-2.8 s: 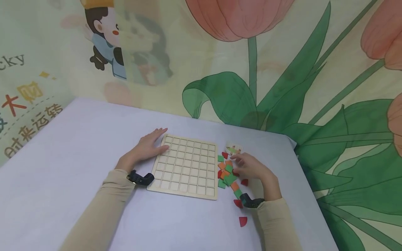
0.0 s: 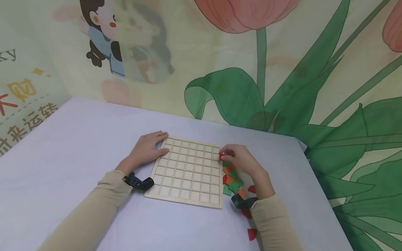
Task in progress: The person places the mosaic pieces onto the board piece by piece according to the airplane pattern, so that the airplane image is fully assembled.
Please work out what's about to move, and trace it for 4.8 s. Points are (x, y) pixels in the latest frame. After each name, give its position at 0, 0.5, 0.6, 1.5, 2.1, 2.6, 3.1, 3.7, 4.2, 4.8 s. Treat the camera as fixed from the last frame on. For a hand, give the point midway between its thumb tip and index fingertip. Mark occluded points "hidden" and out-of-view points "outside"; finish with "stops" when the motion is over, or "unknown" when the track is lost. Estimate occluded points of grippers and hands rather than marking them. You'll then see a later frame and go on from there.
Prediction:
red quarter-circle piece: (222, 155) (216, 159) (216, 160) stops
orange square piece: (226, 170) (226, 170) (226, 170) (226, 170) (226, 170) (226, 170) (226, 170) (227, 171) (222, 169) (215, 171)
right hand: (220, 158) (214, 159) (215, 159) (212, 164) (212, 164) (214, 169) (228, 176) (227, 181) (218, 169) (214, 170)

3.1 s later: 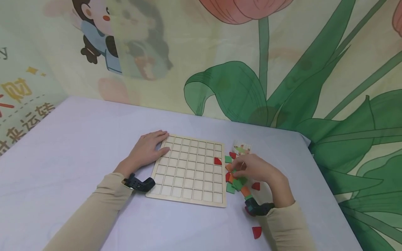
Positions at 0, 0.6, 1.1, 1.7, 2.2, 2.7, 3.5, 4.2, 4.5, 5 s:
orange square piece: (229, 167) (229, 168) (224, 166) (217, 169) stops
right hand: (230, 174) (229, 179) (220, 166) (216, 168) (216, 170) (217, 172) (225, 163) (236, 159) (233, 156) (235, 158)

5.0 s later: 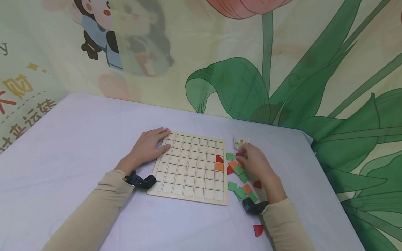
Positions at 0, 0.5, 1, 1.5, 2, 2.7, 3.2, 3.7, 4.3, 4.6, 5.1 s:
red quarter-circle piece: (239, 154) (231, 165) (220, 170) (222, 172) (220, 176) stops
right hand: (237, 156) (227, 169) (217, 173) (219, 171) (219, 175) (218, 176) (217, 176) (219, 168) (239, 168) (236, 173) (233, 169)

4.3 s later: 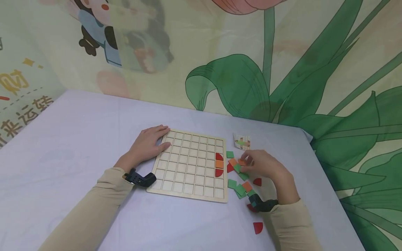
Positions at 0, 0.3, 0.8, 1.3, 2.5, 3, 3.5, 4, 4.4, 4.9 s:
green square piece: (237, 169) (237, 168) (234, 163) (223, 159) (249, 159) stops
orange square piece: (242, 162) (242, 162) (242, 162) (242, 162) (242, 162) (241, 160) (220, 165) (211, 171) stops
right hand: (239, 166) (236, 171) (233, 167) (223, 162) (242, 163) (241, 162) (220, 167) (211, 174) stops

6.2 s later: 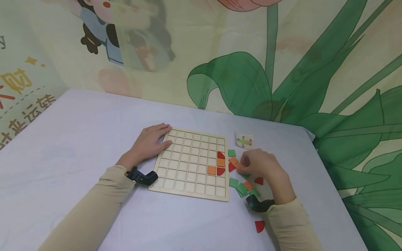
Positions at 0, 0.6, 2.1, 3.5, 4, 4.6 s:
orange square piece: (239, 167) (241, 164) (212, 161) stops
right hand: (239, 170) (240, 167) (211, 162) (249, 158) stops

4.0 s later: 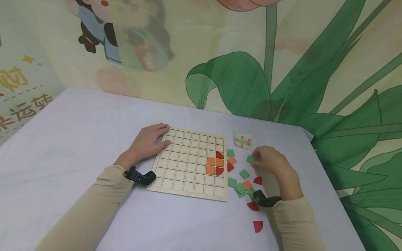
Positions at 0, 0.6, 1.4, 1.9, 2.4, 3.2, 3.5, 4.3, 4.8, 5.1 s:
green square piece: (250, 160) (248, 158) (219, 155) (203, 158) stops
green square piece: (244, 174) (244, 174) (244, 174) (244, 174) (244, 174) (244, 174) (243, 174) (228, 165) (204, 164) (201, 166)
right hand: (251, 162) (249, 160) (219, 157) (204, 159) (202, 161) (234, 168) (243, 175) (225, 168) (201, 167) (198, 168)

